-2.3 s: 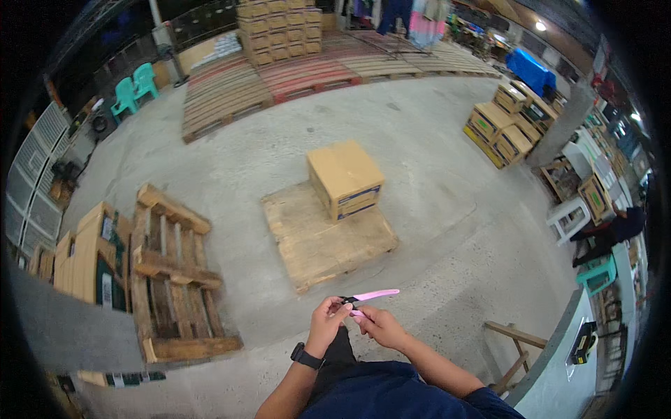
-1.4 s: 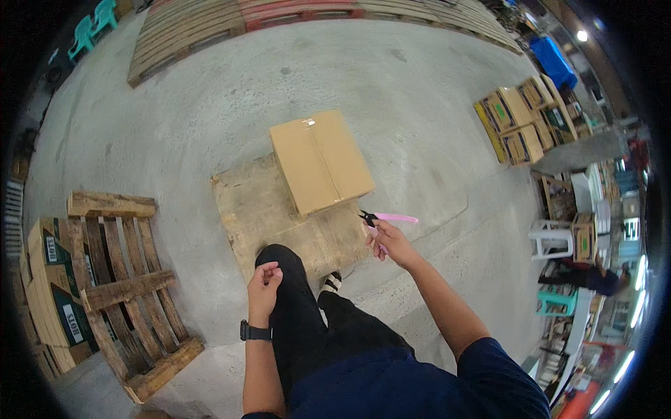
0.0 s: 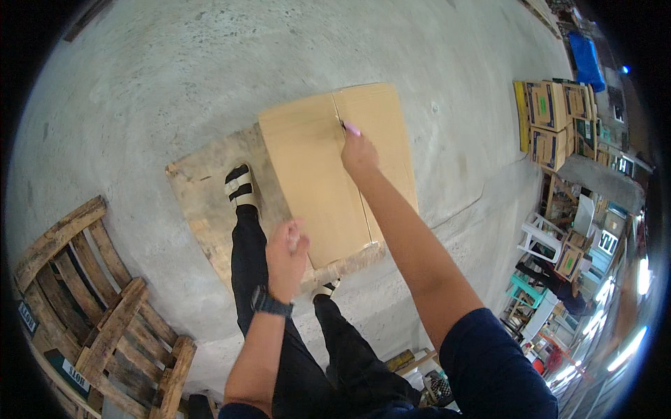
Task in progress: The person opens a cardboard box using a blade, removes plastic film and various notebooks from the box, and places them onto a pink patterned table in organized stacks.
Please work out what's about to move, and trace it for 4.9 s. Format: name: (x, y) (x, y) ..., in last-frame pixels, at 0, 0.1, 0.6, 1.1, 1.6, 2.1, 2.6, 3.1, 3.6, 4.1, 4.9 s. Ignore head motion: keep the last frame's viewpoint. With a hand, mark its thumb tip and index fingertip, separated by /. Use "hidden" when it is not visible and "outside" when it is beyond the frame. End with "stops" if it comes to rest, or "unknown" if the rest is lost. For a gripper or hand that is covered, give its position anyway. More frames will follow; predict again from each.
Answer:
pink-handled cutters: (350, 128) (360, 162) (385, 312) (372, 307) (375, 266) (370, 256) (435, 225) (334, 76) (385, 69) (428, 276) (364, 252)
brown cardboard box: (335, 173) (335, 173) (340, 171) (348, 175) (324, 188) (322, 186) (317, 185) (308, 182) (357, 188) (343, 180) (344, 178)
left hand: (303, 240)/(299, 224) (305, 213)/(304, 199) (350, 210)/(360, 199) (348, 225)/(348, 206) (360, 220)/(352, 224) (367, 200)/(360, 206) (349, 141)/(348, 142) (368, 148)/(361, 158) (416, 163)/(412, 159) (392, 166)/(393, 148) (256, 208)/(260, 213)
right hand: (347, 134)/(349, 129) (356, 164)/(357, 158) (383, 319)/(381, 312) (369, 314)/(365, 311) (369, 272)/(367, 262) (363, 258)/(357, 251) (428, 238)/(426, 224) (355, 87)/(347, 87) (397, 81)/(390, 76) (419, 280)/(425, 271) (364, 256)/(368, 246)

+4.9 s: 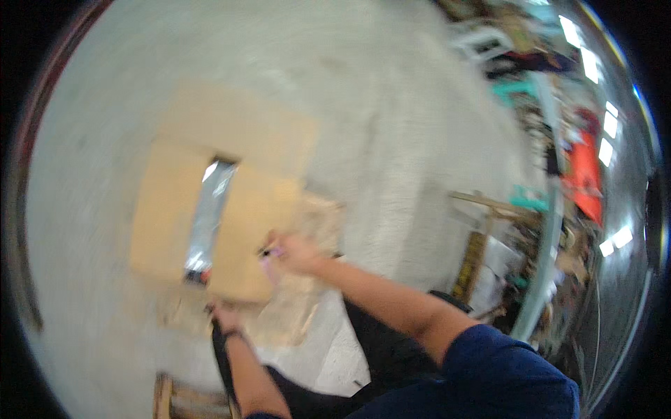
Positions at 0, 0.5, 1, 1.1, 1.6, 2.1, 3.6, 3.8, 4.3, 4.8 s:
pink-handled cutters: (269, 258) (233, 278) (303, 274) (306, 276) (306, 278) (330, 274) outside outside outside outside
clear plastic film sheets: (210, 217) (210, 217) (210, 217) (210, 217) (210, 217) (182, 209) outside outside outside outside
left hand: (211, 293)/(222, 288) (183, 253)/(165, 238) (186, 250)/(173, 219) (187, 255)/(177, 224) (127, 227)/(129, 235) (183, 239)/(186, 247) outside outside outside (456, 410)/(462, 406)
right hand: (271, 260)/(269, 249) (240, 268)/(240, 261) (302, 271)/(298, 262) (305, 274)/(299, 265) (306, 274)/(298, 270) (332, 276)/(323, 272) outside outside outside outside

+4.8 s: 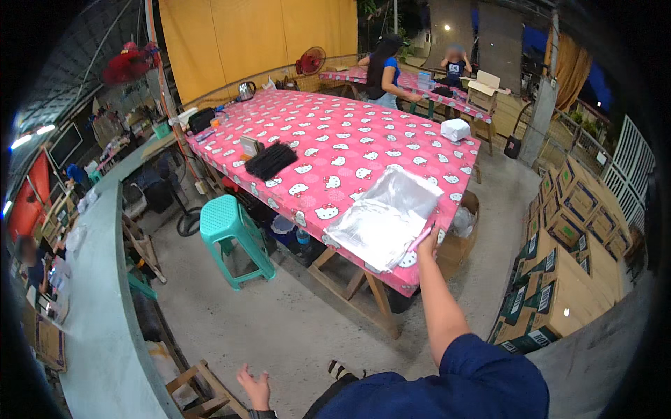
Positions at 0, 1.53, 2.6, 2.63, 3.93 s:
pink-handled cutters: (427, 233) (269, 192) (294, 206) (293, 206) (294, 158)
clear plastic film sheets: (385, 218) (323, 180) stops
bundle of black spiral coils: (270, 160) (257, 176) (270, 185) stops
wooden and metal stand: (251, 147) (251, 147) (237, 163) (239, 164) (239, 157)
left hand: (267, 378)/(248, 368) (246, 175)/(243, 176) (227, 160)/(233, 152) (227, 160)/(234, 152) (218, 179)/(218, 172)
right hand: (426, 225)/(434, 222) (262, 182)/(273, 182) (288, 196)/(296, 198) (285, 195)/(293, 197) (297, 154)/(295, 155)

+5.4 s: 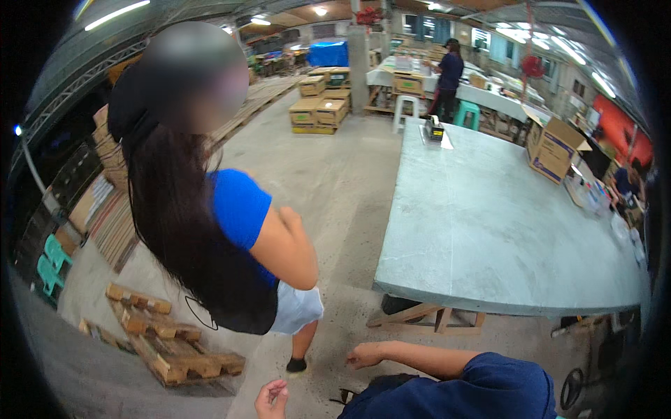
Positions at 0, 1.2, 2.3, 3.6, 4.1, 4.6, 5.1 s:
stack of basketball-cover spiral notebooks: hidden (236, 190) (236, 190) (237, 188) (230, 177) (223, 208) (223, 218)
left hand: (288, 390)/(282, 380) (207, 207)/(208, 206) (230, 208)/(222, 212) (244, 207)/(235, 205) (227, 180)/(223, 183) (221, 207)/(220, 211) (218, 215)/(219, 221)
right hand: (355, 367)/(349, 360) (258, 227)/(263, 226) (243, 189)/(247, 186) (237, 185)/(242, 183) (228, 176)/(225, 180) (230, 197)/(235, 204) (225, 202)/(233, 202)

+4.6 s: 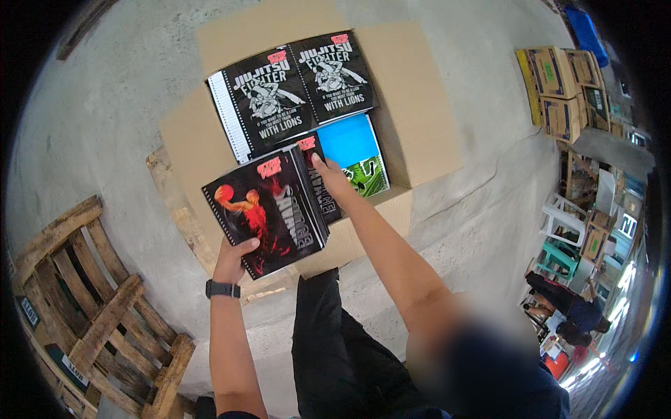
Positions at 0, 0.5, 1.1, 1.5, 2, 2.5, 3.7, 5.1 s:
stack of basketball-cover spiral notebooks: (264, 214) (249, 226) (239, 226) (243, 222) (241, 221) (251, 220) (412, 408) outside
left hand: (259, 246)/(251, 221) (238, 263)/(233, 241) (210, 257)/(220, 246) (215, 248)/(225, 237) (211, 247)/(220, 238) (217, 249)/(224, 238) outside/(347, 412) outside
right hand: (318, 153)/(315, 158) (288, 172)/(314, 159) (278, 162)/(294, 168) (279, 168)/(305, 167) (282, 173)/(309, 167) (282, 173)/(304, 169) outside/(452, 405) outside

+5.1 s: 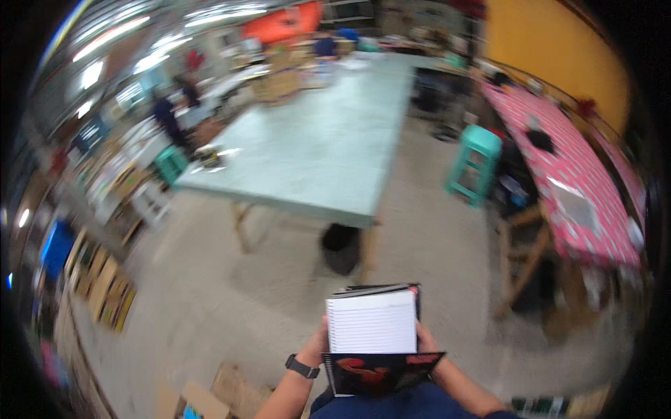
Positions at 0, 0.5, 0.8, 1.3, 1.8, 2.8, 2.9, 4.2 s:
stack of basketball-cover spiral notebooks: (375, 335) (504, 276) (540, 212) (560, 155) (566, 114) hidden hidden hidden
left hand: (325, 314)/(350, 313) (480, 233)/(488, 247) (529, 186)/(526, 196) (556, 142)/(551, 143) (564, 105)/(566, 110) (554, 109)/(555, 106) (556, 113)/(558, 110) (353, 383)/(346, 386)
right hand: (415, 319)/(399, 319) (534, 274)/(517, 270) (561, 228)/(549, 228) (569, 163)/(562, 163) (573, 119)/(570, 119) (545, 173)/(547, 176) (537, 184)/(538, 187) (334, 314)/(330, 318)

